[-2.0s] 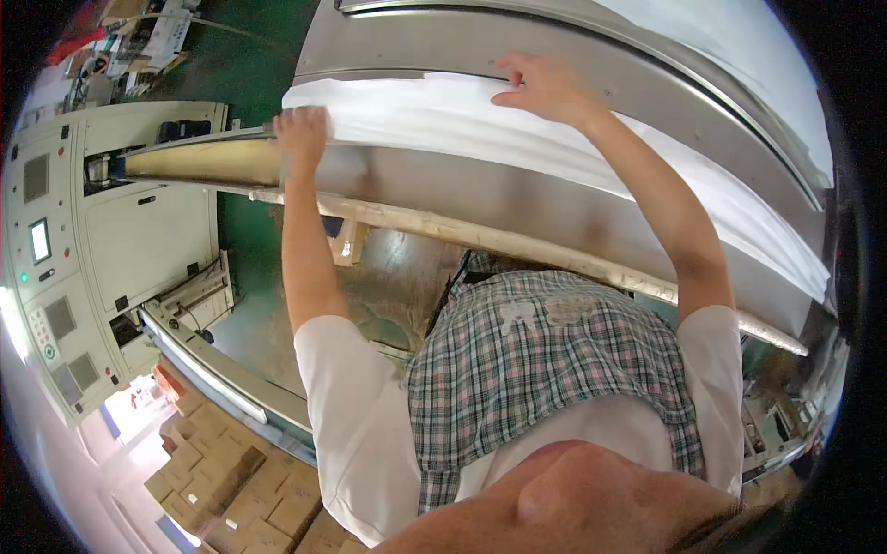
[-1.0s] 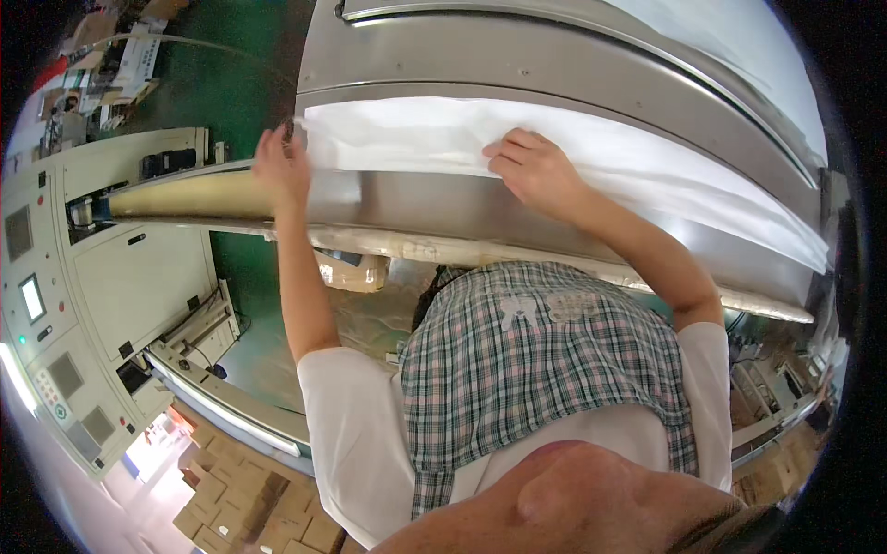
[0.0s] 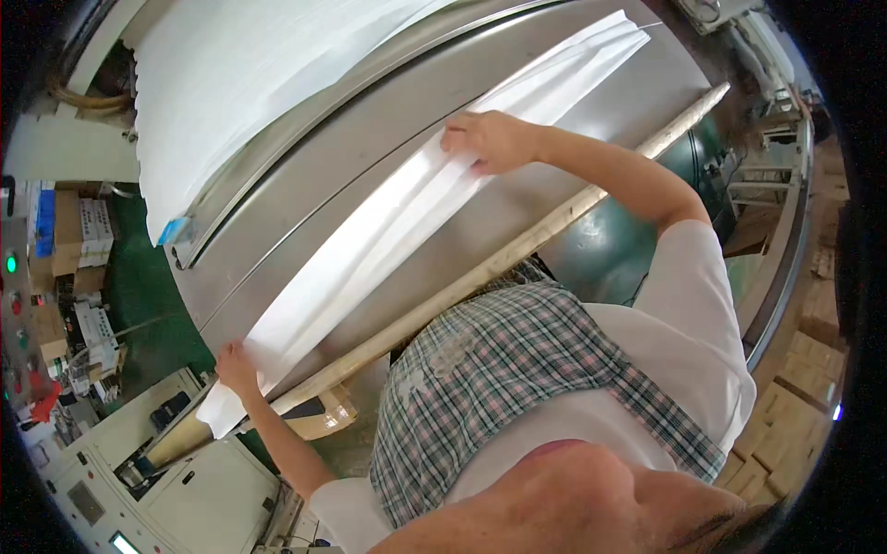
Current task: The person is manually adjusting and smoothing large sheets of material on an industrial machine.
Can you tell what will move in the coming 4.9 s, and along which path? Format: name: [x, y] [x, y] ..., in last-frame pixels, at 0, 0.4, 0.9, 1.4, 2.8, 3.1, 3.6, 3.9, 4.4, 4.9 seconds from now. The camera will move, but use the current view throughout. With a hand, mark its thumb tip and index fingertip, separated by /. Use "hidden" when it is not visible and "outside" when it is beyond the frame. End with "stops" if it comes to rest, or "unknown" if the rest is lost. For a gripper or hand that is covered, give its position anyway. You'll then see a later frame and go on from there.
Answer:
long stack of white tissue sheets: [409, 211] [434, 173] [445, 169] [426, 212] [125, 441] stops
long stack of white tissue sheets: hidden hidden hidden hidden hidden hidden [262, 122] [263, 125] [299, 112] [291, 121]
left hand: [235, 346]/[233, 351] [293, 271]/[284, 275] [332, 243]/[304, 245] [307, 294]/[278, 292] [325, 331]/[317, 321] [176, 262]/[174, 259] [146, 222]/[151, 215] [149, 227]/[157, 224] [205, 169]/[195, 168] [232, 197]/[209, 169]
right hand: [478, 165]/[454, 148] [602, 43]/[595, 28] [610, 32]/[610, 28] [588, 50]/[583, 45] [349, 165]/[352, 158] [354, 162]/[360, 159] [363, 165]/[365, 163] [363, 165]/[364, 163] [363, 166]/[365, 160] [200, 192]/[200, 178]

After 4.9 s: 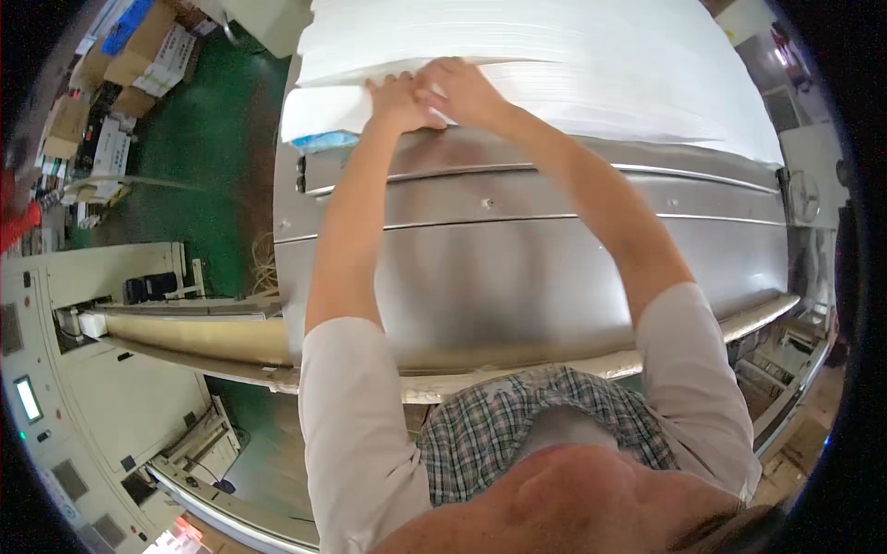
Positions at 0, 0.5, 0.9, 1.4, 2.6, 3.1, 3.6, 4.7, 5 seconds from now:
long stack of white tissue sheets: [520, 100] [554, 104] [602, 111] [608, 125] [593, 320] [573, 299] [556, 283] [514, 247] [505, 254]
left hand: [438, 128]/[427, 78] [402, 136]/[381, 83] [363, 149]/[352, 96] [345, 146]/[345, 105] [353, 363]/[342, 335] [353, 296]/[360, 270] [448, 249]/[448, 232] [408, 303]/[388, 281] [269, 290]/[252, 278]
right hand: [421, 96]/[423, 80] [644, 102]/[646, 85] [740, 159]/[724, 116] [756, 156]/[755, 135] [769, 288]/[772, 269] [789, 259]/[782, 241] [765, 224]/[761, 216] [522, 319]/[523, 315] [516, 303]/[513, 303]

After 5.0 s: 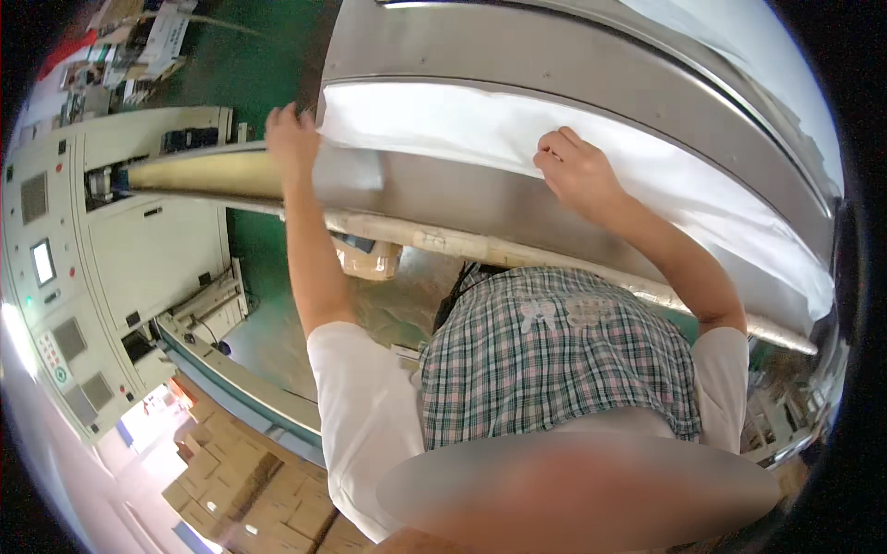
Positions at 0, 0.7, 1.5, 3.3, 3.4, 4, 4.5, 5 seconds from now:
long stack of white tissue sheets: [554, 138] [609, 191] [645, 183] [666, 188] [665, 187] [669, 188] [656, 185] [641, 198]
left hand: [310, 115]/[296, 102] [387, 133]/[386, 128] [438, 119]/[414, 112] [448, 120]/[426, 119] [448, 121]/[426, 120] [451, 119]/[429, 118] [447, 122]/[424, 121] [415, 139]/[396, 125]
right hand: [553, 169]/[550, 165] [698, 221]/[700, 204] [801, 259]/[811, 241] [818, 249]/[812, 249] [818, 246]/[813, 247] [810, 264]/[807, 267] [811, 247]/[809, 246] [792, 247]/[792, 239]

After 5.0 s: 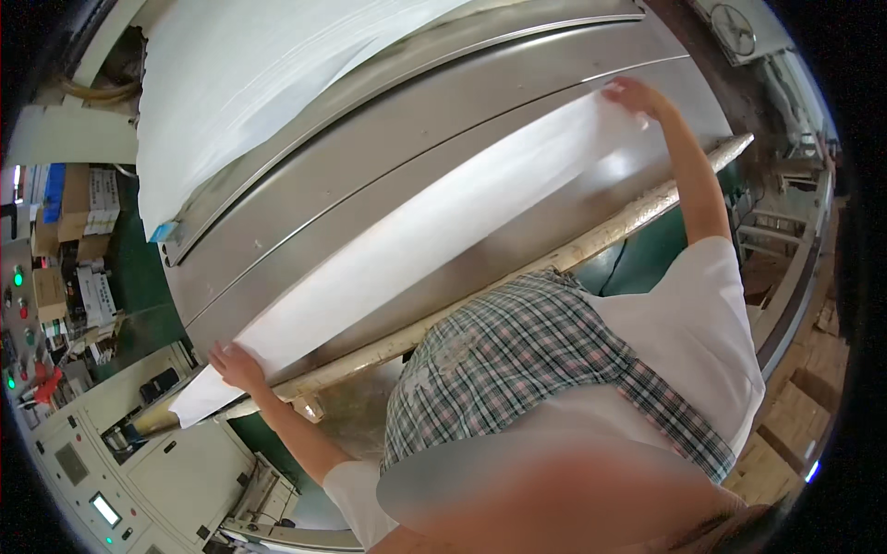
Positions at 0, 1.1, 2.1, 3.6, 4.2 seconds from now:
long stack of white tissue sheets: [423, 231] [245, 375] [117, 420] stops
long stack of white tissue sheets: hidden hidden [186, 170] [197, 184] [235, 157]
left hand: [232, 345]/[222, 342] [328, 324]/[323, 301] [192, 241]/[197, 234] [212, 186]/[204, 160] [222, 215]/[200, 185]
right hand: [607, 96]/[605, 86] [352, 306]/[348, 290] [359, 189]/[361, 184] [362, 191]/[361, 184] [219, 161]/[225, 141]

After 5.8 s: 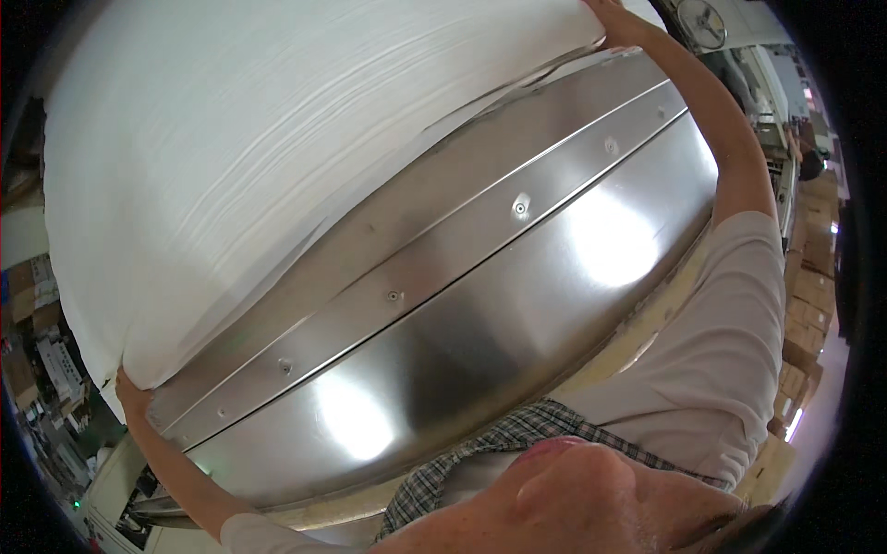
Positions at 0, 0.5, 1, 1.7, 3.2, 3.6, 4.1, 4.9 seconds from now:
long stack of white tissue sheets: [326, 159] [273, 203] [287, 433] [444, 471] [318, 553] [261, 548] [243, 536] [253, 530]
left hand: [147, 389]/[122, 360] [149, 389]/[127, 370] [125, 454]/[103, 451] [253, 510]/[236, 505] [321, 489]/[302, 484] [273, 490]/[245, 484] [270, 495]/[246, 487] [211, 452]/[210, 449]
right hand: [599, 52]/[571, 2] [616, 27]/outside [709, 54]/[714, 26] [693, 219]/[688, 200] [333, 471]/[302, 478] [291, 503]/[281, 510] [261, 491]/[252, 496] [283, 484]/[269, 486]

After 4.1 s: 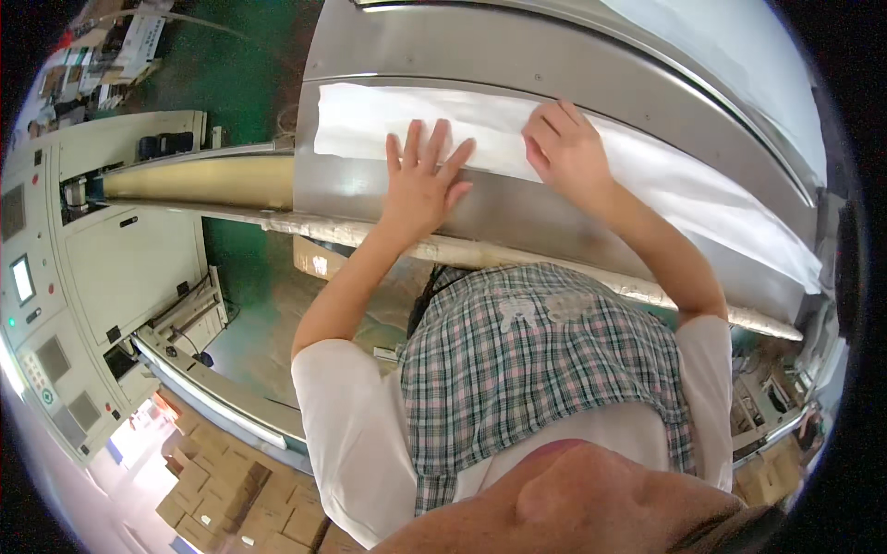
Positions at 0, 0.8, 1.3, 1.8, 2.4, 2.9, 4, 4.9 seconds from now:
long stack of white tissue sheets: [547, 138] [558, 142] [575, 168] [638, 182] [696, 201] [680, 199] [446, 193] [205, 178]
left hand: [464, 183]/[465, 143] [479, 78]/[459, 82] [342, 125]/[332, 130] [424, 126]/[401, 116] [512, 139]/[485, 112] [508, 144]/[481, 120] [508, 211]/[493, 186] [439, 93]/[436, 87]
right hand: [541, 149]/[535, 139] [560, 169]/[553, 154] [699, 216]/[705, 189] [771, 238]/[779, 218] [814, 249]/[812, 249] [797, 222]/[797, 227] [655, 229]/[645, 210] [622, 97]/[624, 98]

